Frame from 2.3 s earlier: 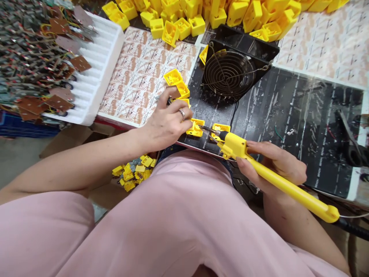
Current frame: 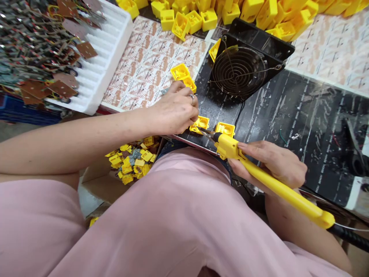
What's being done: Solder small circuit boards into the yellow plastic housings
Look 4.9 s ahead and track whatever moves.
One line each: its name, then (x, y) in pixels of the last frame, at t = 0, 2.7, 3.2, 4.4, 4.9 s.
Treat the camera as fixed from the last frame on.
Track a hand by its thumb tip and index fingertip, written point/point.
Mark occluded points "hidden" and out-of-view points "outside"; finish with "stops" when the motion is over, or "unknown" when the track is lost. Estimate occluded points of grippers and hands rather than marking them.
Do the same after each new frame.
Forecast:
yellow soldering gun: (249, 165) (336, 132) (261, 130) (234, 124) (210, 118)
yellow plastic housing: (225, 130) (225, 130) (225, 130) (213, 132) (209, 131)
left hand: (193, 119)/(188, 122) (206, 59)/(214, 57) (191, 126)/(200, 125) (161, 95)/(168, 80) (156, 117)/(168, 107)
right hand: (227, 154)/(231, 146) (295, 131)/(324, 115) (231, 133)/(235, 128) (209, 140)/(213, 123) (196, 132)/(194, 120)

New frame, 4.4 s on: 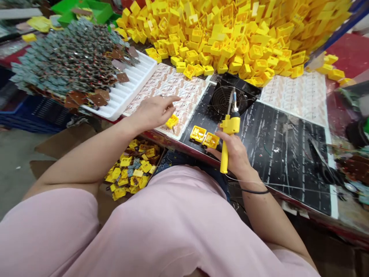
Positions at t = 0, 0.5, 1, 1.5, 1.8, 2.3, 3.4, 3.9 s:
yellow soldering gun: (228, 135) (210, 130) (210, 130) (210, 128) (215, 128) (218, 127) (226, 133) (215, 126)
yellow plastic housing: (212, 141) (209, 140) (205, 139) (207, 137) (207, 137) (206, 135) stops
yellow plastic housing: (172, 122) (167, 124) (187, 129) (188, 129) (186, 131) stops
bunch of small wired circuit boards: hidden hidden hidden hidden hidden hidden (137, 57) (162, 87)
left hand: (174, 111)/(179, 102) (166, 128)/(175, 122) (184, 134)/(189, 121) (188, 128)/(191, 121) (163, 109)/(168, 95) (108, 73)/(110, 63) (131, 48)/(131, 41) (149, 89)/(151, 86)
right hand: (209, 147)/(212, 133) (198, 141)/(197, 131) (196, 141)/(197, 129) (198, 137)/(199, 126) (201, 137)/(203, 126) (204, 134)/(204, 122) (212, 135)/(210, 128) (200, 138)/(201, 124)

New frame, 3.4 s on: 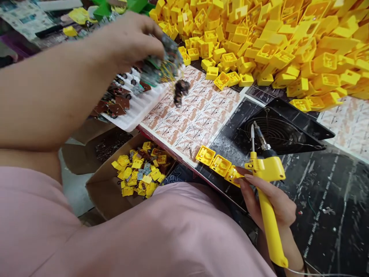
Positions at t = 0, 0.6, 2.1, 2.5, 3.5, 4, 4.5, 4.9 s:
yellow soldering gun: (264, 185) (249, 169) hidden (321, 206) (276, 207) (268, 206) (267, 205) (266, 204)
bunch of small wired circuit boards: (166, 68) (189, 104) stops
small wired circuit board: hidden (195, 125) (180, 137) (187, 147) (186, 149) (194, 146) hidden hidden
left hand: (161, 56)/(162, 44) (173, 102)/(176, 95) (184, 143)/(188, 134) (195, 150)/(196, 151) (196, 151)/(195, 153) (200, 151)/(198, 152) stops
right hand: (241, 176)/(242, 171) (224, 174)/(230, 162) unknown

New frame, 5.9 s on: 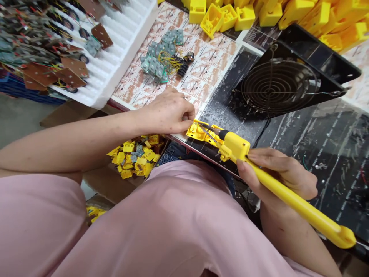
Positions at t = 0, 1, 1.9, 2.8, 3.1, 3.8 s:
yellow soldering gun: (259, 169) (274, 172) (270, 174) (270, 174) (266, 176) (255, 181)
right hand: (238, 159)/(248, 158) (241, 161)/(252, 163) (246, 166)/(276, 156) (244, 166)/(259, 155) unknown

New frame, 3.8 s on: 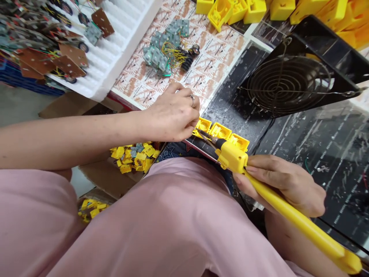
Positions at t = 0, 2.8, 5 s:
yellow soldering gun: (257, 181) hidden (286, 193)
left hand: (191, 123)/(186, 127) (210, 128)/(202, 135) (199, 123)/(203, 126)

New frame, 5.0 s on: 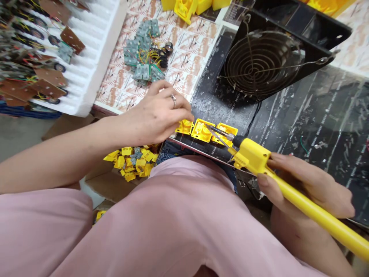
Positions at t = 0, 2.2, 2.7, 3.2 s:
yellow soldering gun: (274, 177) hidden hidden (272, 156)
yellow plastic housing: (203, 130) (203, 130) (203, 130) (175, 136)
yellow plastic housing: (184, 126) hidden (186, 126) (156, 133)
left hand: (181, 121)/(188, 123) (192, 128)/(190, 131) (189, 143)/(201, 111) (163, 143)/(175, 122)

